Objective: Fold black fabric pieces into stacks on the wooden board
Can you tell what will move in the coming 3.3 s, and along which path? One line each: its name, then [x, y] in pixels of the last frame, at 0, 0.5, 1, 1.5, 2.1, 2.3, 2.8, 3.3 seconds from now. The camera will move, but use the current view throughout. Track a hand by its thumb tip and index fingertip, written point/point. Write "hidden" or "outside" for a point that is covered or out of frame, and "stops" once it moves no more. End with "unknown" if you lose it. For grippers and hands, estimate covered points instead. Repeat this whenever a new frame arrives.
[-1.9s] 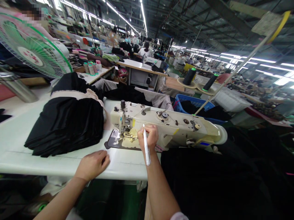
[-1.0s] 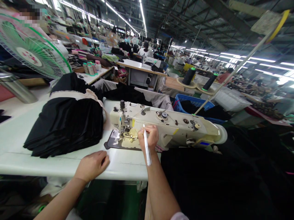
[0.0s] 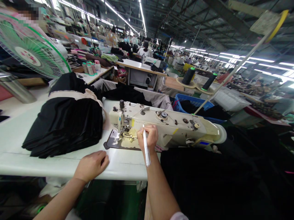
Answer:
white pen: [146, 145] [146, 145] [146, 145] [146, 145] [145, 145] [145, 145] [145, 145] [134, 168]
right hand: [143, 129]/[143, 131] [143, 128]/[144, 131] [143, 129]/[144, 130] [142, 128]/[143, 130] [143, 128]/[143, 130] [143, 128]/[144, 130] [143, 128]/[143, 130] [128, 145]/[130, 145]

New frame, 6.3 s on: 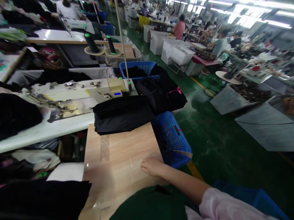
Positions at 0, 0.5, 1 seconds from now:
black fabric bundle tied with pink ribbon: hidden [117, 179] [108, 171]
right hand: [143, 170]/[142, 170] [157, 145]/[158, 146] [154, 141]/[154, 146]

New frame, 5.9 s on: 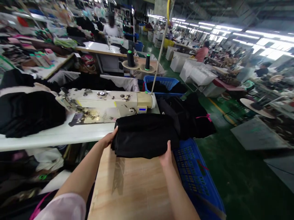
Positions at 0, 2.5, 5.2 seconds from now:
right hand: [170, 141]/[164, 139] outside outside

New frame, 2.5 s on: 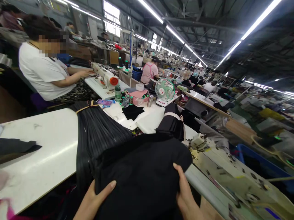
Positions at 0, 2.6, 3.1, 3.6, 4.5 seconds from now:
stack of folded black fabric: [140, 177] [244, 208] stops
black fabric bundle tied with pink ribbon: hidden hidden [161, 179] outside outside

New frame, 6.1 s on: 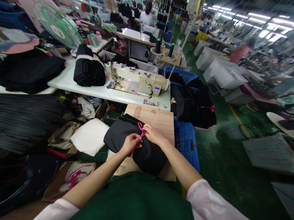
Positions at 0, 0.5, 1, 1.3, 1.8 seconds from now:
right hand: [145, 132]/[141, 131] [145, 135]/[142, 136] [144, 136]/[143, 136] [145, 138]/[145, 139] [148, 135]/[147, 136]

